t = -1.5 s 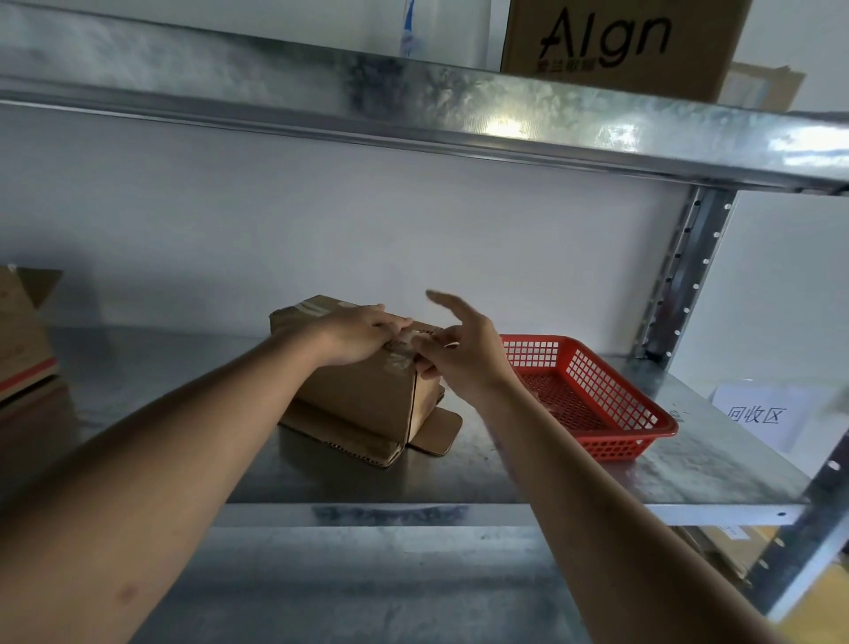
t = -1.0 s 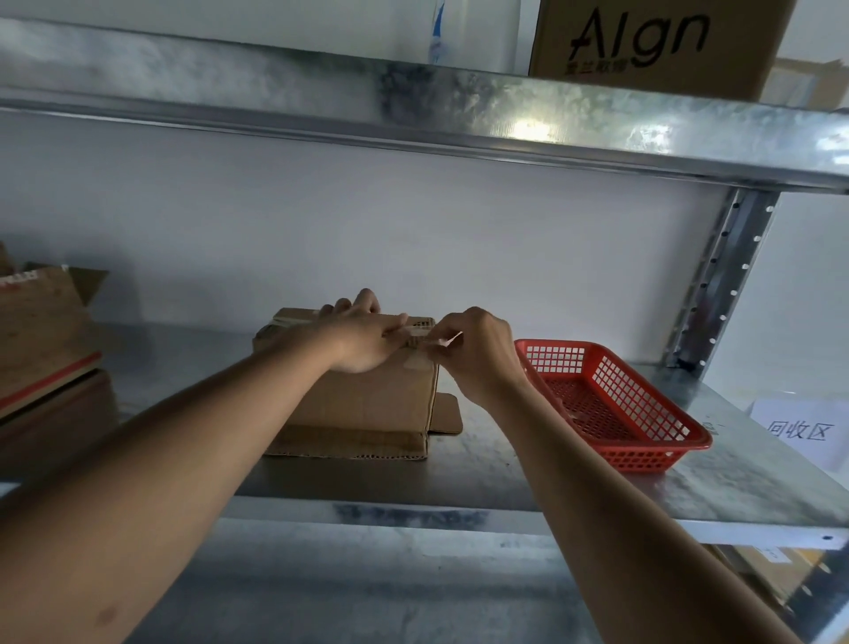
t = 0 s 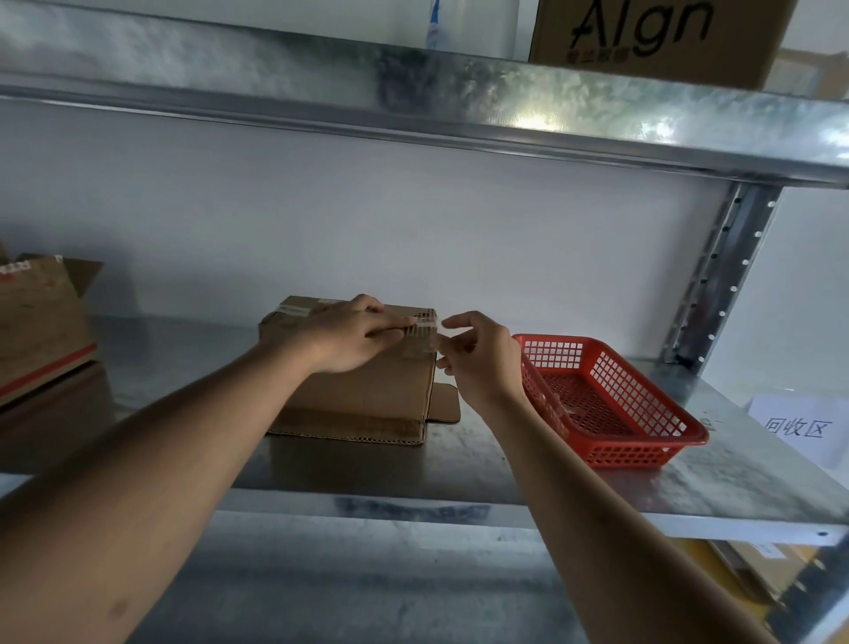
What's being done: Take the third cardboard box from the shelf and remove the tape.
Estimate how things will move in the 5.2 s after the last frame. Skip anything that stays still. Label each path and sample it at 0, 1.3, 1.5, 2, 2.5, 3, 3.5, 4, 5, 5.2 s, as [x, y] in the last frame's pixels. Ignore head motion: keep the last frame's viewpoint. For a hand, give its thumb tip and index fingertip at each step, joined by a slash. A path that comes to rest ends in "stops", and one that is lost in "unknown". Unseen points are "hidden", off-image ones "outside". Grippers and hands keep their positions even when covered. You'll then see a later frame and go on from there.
small brown cardboard box: [352, 372] [417, 380] [435, 383] [443, 388] [423, 395] [367, 398] [365, 391] [375, 392] [370, 387] [364, 387]
crumpled piece of packing tape: [427, 340] [530, 349] [554, 369] [554, 375] [570, 407] stops
left hand: [402, 329]/[416, 321] [478, 335]/[482, 324] [499, 339]/[498, 325] [506, 340]/[499, 325] [424, 321]/[449, 323] [379, 326]/[386, 322] [353, 316]/[378, 320] [363, 322]/[360, 312] [384, 320]/[381, 312] [380, 319]/[377, 313]
right hand: [437, 336]/[441, 330] [538, 350]/[534, 341] [557, 365]/[562, 354] [567, 375]/[562, 390] [465, 354]/[462, 347] [407, 345]/[400, 332] [408, 324]/[391, 317] [415, 353]/[417, 342] [432, 349]/[432, 349] [430, 354]/[425, 347]

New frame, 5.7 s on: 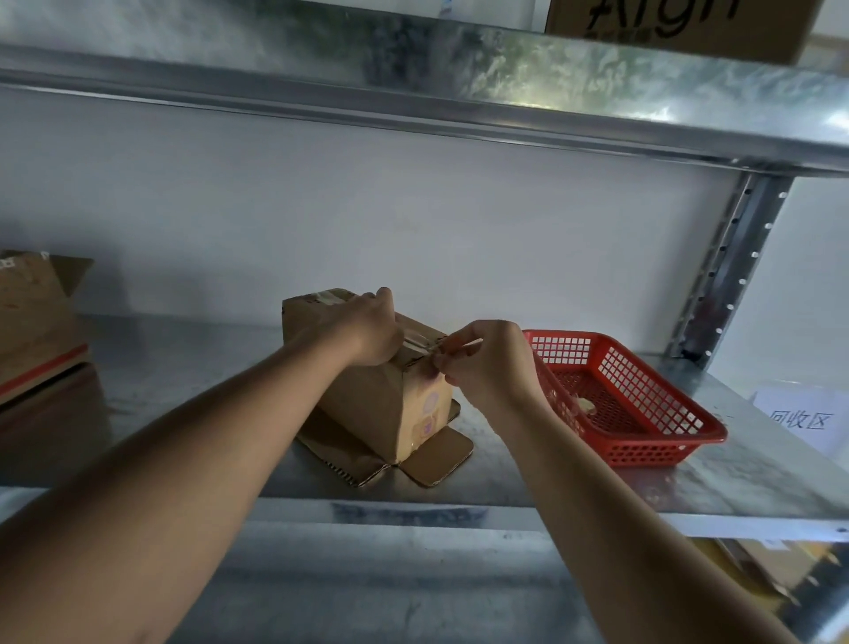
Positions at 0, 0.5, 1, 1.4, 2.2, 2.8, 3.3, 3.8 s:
left hand: [388, 315]/[383, 315] [395, 310]/[378, 313] [404, 310]/[383, 316] [402, 314]/[383, 318] [348, 306]/[346, 304] [375, 321]/[347, 339] [389, 323]/[368, 331] [410, 343]/[383, 335]
right hand: [442, 360]/[443, 351] [444, 371]/[440, 357] [442, 337]/[427, 319] [420, 352]/[415, 346] [426, 317]/[420, 322] [424, 308]/[416, 308] [411, 311]/[396, 307] [386, 317]/[376, 317]

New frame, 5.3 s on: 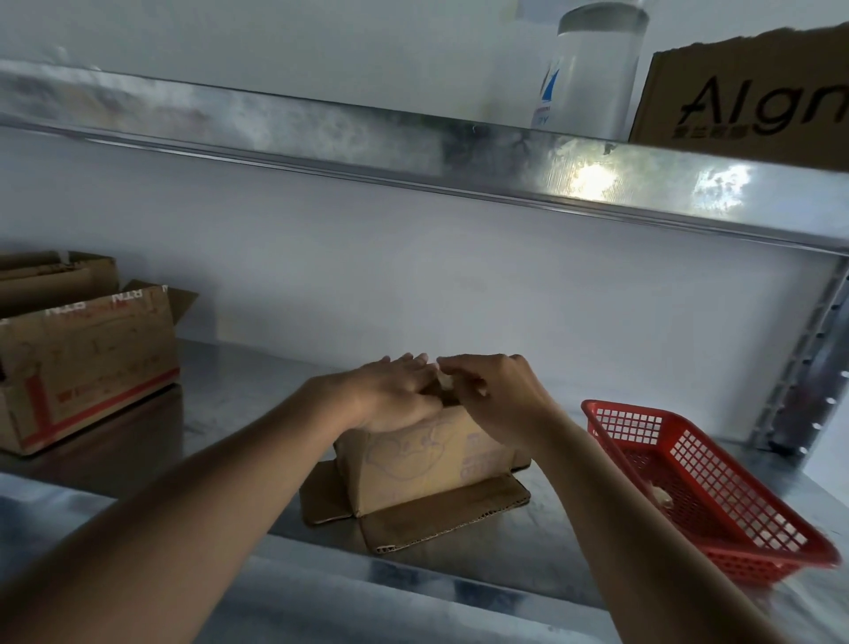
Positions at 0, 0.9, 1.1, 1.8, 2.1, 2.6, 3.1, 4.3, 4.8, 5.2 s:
small brown cardboard box: [422, 455] [422, 441] [424, 440] [424, 439] [421, 433] [422, 434] [418, 433] [429, 429] [485, 442] [523, 453]
small strip of clear tape: hidden [478, 376] [474, 380] [468, 380] [500, 381] [497, 383] [523, 382] [529, 386] [600, 400] [666, 437]
left hand: [442, 396]/[449, 365] [428, 406]/[438, 363] [431, 401]/[451, 368] [454, 405]/[449, 390] [448, 401]/[457, 368] [477, 406]/[467, 392] [486, 405]/[484, 375] [497, 404]/[494, 378] [566, 416]/[554, 378] [610, 432]/[591, 389]
right hand: [463, 377]/[437, 368] [504, 362]/[493, 354] [498, 371]/[474, 371] [474, 375]/[469, 377] [519, 374]/[508, 354] [508, 377]/[502, 377] [529, 364]/[531, 378] [526, 385]/[535, 374] [604, 398]/[603, 382] [665, 449]/[658, 432]

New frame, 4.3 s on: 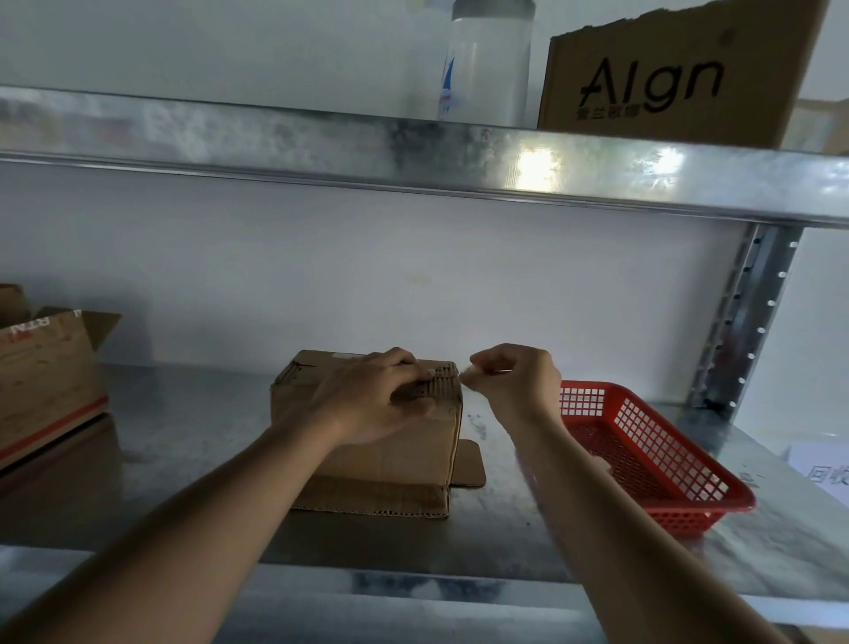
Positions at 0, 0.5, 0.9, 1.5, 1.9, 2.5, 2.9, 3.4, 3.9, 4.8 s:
small brown cardboard box: [370, 429] [429, 435] [466, 440] [471, 443] [434, 450] [381, 462] [377, 468] [370, 462] [383, 462] [373, 434]
small strip of clear tape: [466, 374] [535, 380] [597, 408] hidden hidden hidden hidden hidden hidden hidden
left hand: [434, 396]/[434, 370] [503, 399]/[492, 364] [545, 410]/[528, 370] [532, 422]/[531, 376] [478, 428]/[443, 362] [322, 358]/[287, 406] [300, 405]/[343, 408] [322, 485]/[273, 430] [274, 432]/[260, 359] [278, 417]/[246, 402]
right hand: [464, 374]/[471, 362] [539, 378]/[538, 362] [600, 420]/[594, 404] [572, 388]/[562, 404] [520, 386]/[514, 392] [501, 371]/[481, 417] [478, 431]/[453, 398] [449, 414]/[490, 370] [491, 378]/[540, 380] [472, 397]/[496, 402]

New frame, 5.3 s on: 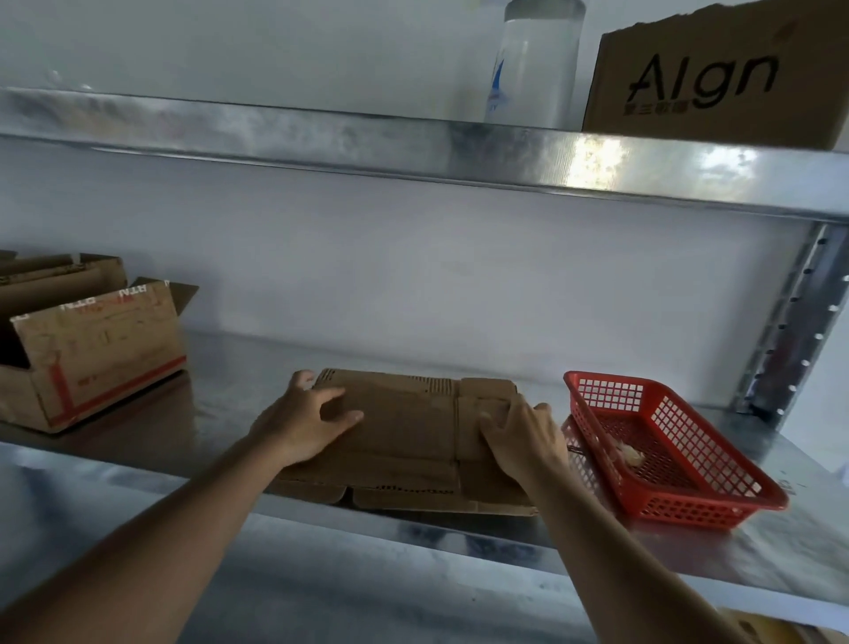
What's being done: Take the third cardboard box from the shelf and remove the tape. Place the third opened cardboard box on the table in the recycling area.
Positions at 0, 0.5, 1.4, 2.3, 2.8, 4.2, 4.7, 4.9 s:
small brown cardboard box: [405, 438] [410, 455] [407, 456] [574, 502] outside outside outside outside
left hand: [361, 410]/[343, 390] [402, 449]/[401, 418] [332, 462]/[321, 419] [471, 498]/[429, 394] outside/[736, 592] outside outside outside
right hand: [483, 410]/[511, 404] [413, 452]/[422, 418] [459, 458]/[487, 445] [655, 571]/[763, 498] outside outside outside outside

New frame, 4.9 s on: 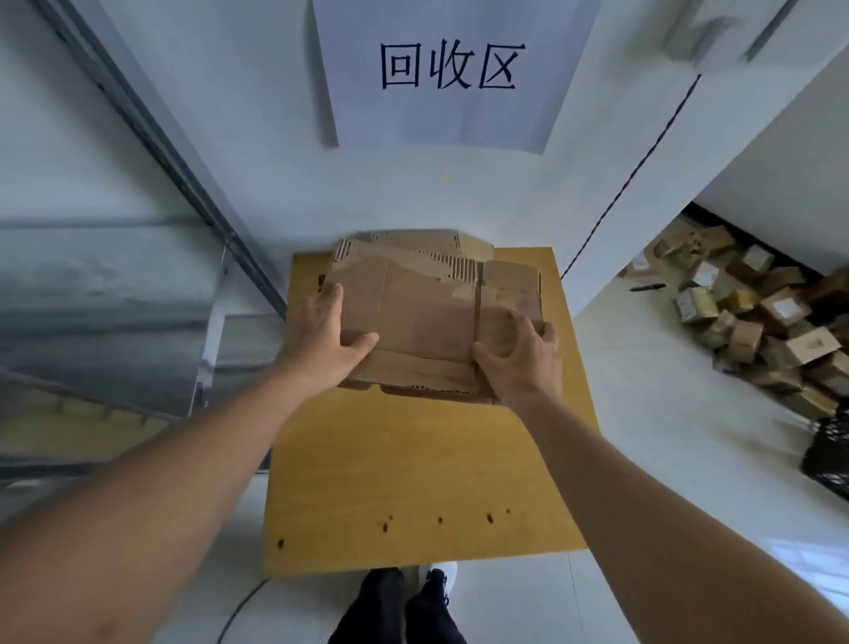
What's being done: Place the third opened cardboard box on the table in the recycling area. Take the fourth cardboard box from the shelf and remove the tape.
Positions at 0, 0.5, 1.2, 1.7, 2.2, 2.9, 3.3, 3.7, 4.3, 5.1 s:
small brown cardboard box: [432, 323] [425, 290] [425, 296] [412, 299] [412, 299] [412, 299] [412, 299] hidden hidden hidden
left hand: [379, 331]/[337, 281] [392, 311]/[381, 279] [421, 311]/[413, 277] [416, 296]/[414, 263] [399, 264]/[391, 218] outside unknown
right hand: [475, 342]/[509, 306] [461, 304]/[485, 274] [433, 302]/[447, 271] [433, 293]/[438, 274] [412, 258]/[424, 227] unknown

